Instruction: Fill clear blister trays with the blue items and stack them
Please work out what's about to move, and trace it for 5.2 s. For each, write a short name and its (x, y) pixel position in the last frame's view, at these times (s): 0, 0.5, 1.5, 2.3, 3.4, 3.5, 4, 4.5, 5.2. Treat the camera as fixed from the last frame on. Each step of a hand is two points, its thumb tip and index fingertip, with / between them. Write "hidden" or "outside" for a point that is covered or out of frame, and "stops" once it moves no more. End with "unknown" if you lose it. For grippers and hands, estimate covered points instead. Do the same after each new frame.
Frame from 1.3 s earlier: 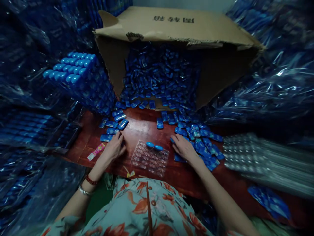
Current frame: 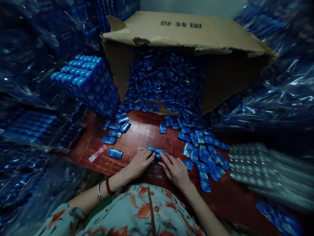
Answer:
small blue bottle: (126, 127) (129, 126) (139, 157) (146, 160) (148, 152) stops
small blue bottle: (163, 128) (162, 127) (159, 163) (157, 162) (155, 146) stops
small blue bottle: (115, 154) (115, 154) (115, 154) (115, 154) (117, 154) (118, 155) (125, 157) (149, 158) (145, 153)
small blue bottle: (187, 165) (187, 165) (187, 165) (187, 165) (182, 164) (183, 164) (167, 168) (157, 160) (153, 155)
left hand: (150, 160)/(157, 156) (130, 128)/(131, 126) (140, 160)/(140, 154) (144, 164)/(150, 158) (119, 152)/(114, 145) (120, 153)/(116, 148) (124, 157)/(123, 152) (144, 162)/(151, 158) (143, 157)/(151, 152)
right hand: (165, 161)/(160, 152) (163, 131)/(159, 123) (167, 171)/(159, 163) (163, 168)/(154, 162) (180, 168)/(179, 158) (185, 168)/(183, 159) (171, 172)/(170, 167) (163, 166)/(157, 163) (157, 158)/(153, 157)

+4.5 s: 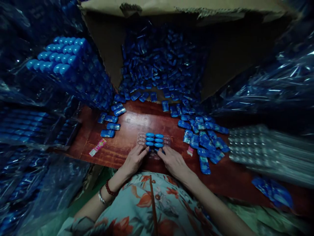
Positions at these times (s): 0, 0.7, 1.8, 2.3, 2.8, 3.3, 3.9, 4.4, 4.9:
clear blister tray: (154, 146) (154, 146) (147, 142) (151, 139) stops
small blue bottle: (150, 149) (145, 144) (144, 143) (147, 140) stops
small blue bottle: (158, 150) (153, 145) (152, 142) (156, 140) stops
small blue bottle: (107, 134) (107, 134) (107, 134) (120, 138) (117, 150) (144, 150) (150, 145) (148, 143) (148, 143)
small blue bottle: hidden hidden hidden (196, 137) (182, 142) (157, 147) stops
small blue bottle: hidden hidden hidden hidden (174, 123) (174, 123) (174, 123) (172, 121) (178, 142)
left hand: (145, 153)/(151, 148) (144, 148)/(151, 142) (141, 145)/(145, 138) (124, 141)/(121, 137) (120, 151)/(119, 141) (138, 155)/(142, 150) (149, 152)/(154, 152) (130, 138)/(133, 131) (117, 126)/(110, 122)
right hand: (163, 155)/(157, 153) (157, 148)/(153, 147) (154, 146)/(150, 139) (193, 134)/(194, 130) (178, 143)/(178, 137) (164, 150)/(156, 145) (159, 149)/(152, 144) (173, 123)/(174, 117) (178, 144)/(176, 137)

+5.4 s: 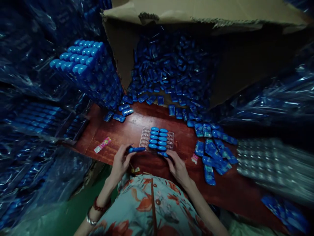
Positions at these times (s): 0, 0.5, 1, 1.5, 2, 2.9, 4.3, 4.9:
small blue bottle: (136, 149) (152, 152) (150, 149) stops
small blue bottle: (119, 118) (119, 118) (119, 118) (123, 120) (126, 131) (136, 128) (145, 127) (145, 126)
small blue bottle: hidden hidden (198, 152) (189, 138) (192, 145) (175, 135) (170, 130) (169, 133)
left hand: (133, 151)/(133, 145) (149, 158)/(155, 156) (139, 150)/(146, 142) (127, 122)/(124, 120) (126, 134)/(124, 128) (137, 132)/(137, 126) (143, 129)/(145, 129) (158, 115)/(161, 108)
right hand: (168, 158)/(164, 153) (164, 158)/(157, 154) (191, 153)/(193, 144) (191, 146)/(191, 136) (190, 146)/(191, 142) (179, 138)/(175, 132) (177, 135)/(166, 128) (177, 118)/(177, 113)

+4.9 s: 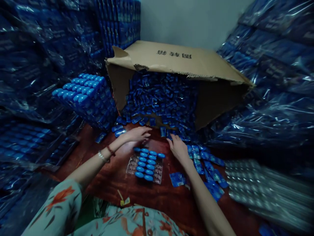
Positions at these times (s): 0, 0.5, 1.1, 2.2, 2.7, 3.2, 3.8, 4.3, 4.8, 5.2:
small blue bottle: (170, 138) (175, 148) hidden (160, 161) (157, 157) stops
small blue bottle: (163, 132) (163, 132) (160, 139) (134, 154) (137, 155) (137, 155) (141, 155) (136, 154) (128, 153) (129, 159)
flat blue label sleeve: (177, 179) (177, 179) hidden hidden (179, 180) (184, 186) (269, 234) hidden hidden hidden
left hand: (150, 137)/(152, 131) (159, 134)/(159, 129) (161, 138)/(162, 132) (133, 156)/(136, 155) (133, 158)/(139, 159) (131, 157)/(138, 158) (134, 155)/(140, 151) (131, 155)/(137, 154) (126, 155)/(132, 148) (120, 139)/(116, 135)
right hand: (168, 140)/(168, 135) (175, 149)/(178, 146) unknown

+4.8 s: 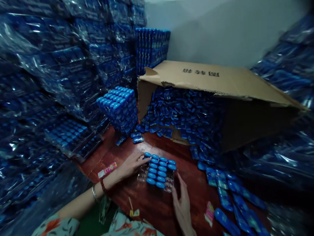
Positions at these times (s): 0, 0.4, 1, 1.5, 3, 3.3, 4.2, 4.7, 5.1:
clear blister tray: (156, 174) (158, 176) (158, 176) (158, 176) (158, 176) (158, 181) stops
small blue bottle: (146, 159) (146, 166) stops
small blue bottle: (138, 140) (138, 140) (148, 141) (145, 140) (144, 177) (145, 173) stops
small blue bottle: hidden (160, 133) (161, 143) (154, 152) (176, 172) (173, 179) stops
small blue bottle: hidden hidden (154, 150) (145, 158) (145, 158) (145, 158) (145, 158) (146, 156) (141, 154)
left hand: (142, 162)/(148, 157) (137, 144)/(134, 140) (151, 140)/(152, 136) (148, 140)/(145, 138) (139, 179)/(143, 174) (136, 175)/(143, 169) (144, 180)/(149, 180) (142, 157)/(145, 151) (142, 155)/(143, 153)
right hand: (175, 185)/(178, 173) (160, 136)/(162, 128) (161, 146)/(160, 138) (157, 152)/(152, 148) (177, 175)/(176, 169) (179, 185)/(171, 174) (181, 191)/(167, 177) (184, 171)/(176, 160) (178, 158)/(173, 152)

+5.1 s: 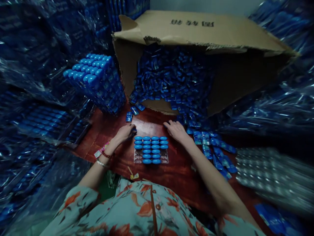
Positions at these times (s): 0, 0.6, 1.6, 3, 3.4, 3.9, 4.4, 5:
small blue bottle: (133, 131) (137, 153) (138, 145) stops
small blue bottle: (169, 124) (165, 154) stops
small blue bottle: (129, 117) (129, 117) (128, 115) (136, 153) (137, 151) (139, 149) stops
small blue bottle: hidden (175, 129) (175, 128) (163, 158) (164, 158) stops
small blue bottle: hidden hidden hidden (135, 110) (135, 110) (135, 110) (136, 111) (131, 128)
small blue bottle: hidden hidden hidden (140, 108) (140, 108) (140, 108) (141, 111) (135, 131)
small blue bottle: hidden hidden hidden hidden hidden (180, 118) (177, 120) (169, 133)
left hand: (135, 132)/(136, 130) (132, 156)/(138, 152) (130, 117)/(128, 113) (130, 153)/(138, 150) (130, 151)/(138, 149) (134, 150)/(138, 141) (145, 116)/(147, 109) (136, 133)/(134, 124)
right hand: (169, 128)/(164, 124) (171, 157)/(164, 150) (175, 140)/(172, 133) (172, 164)/(160, 161) (172, 163)/(162, 158) (167, 157)/(164, 151) (174, 123)/(176, 116) (171, 133)/(170, 130)

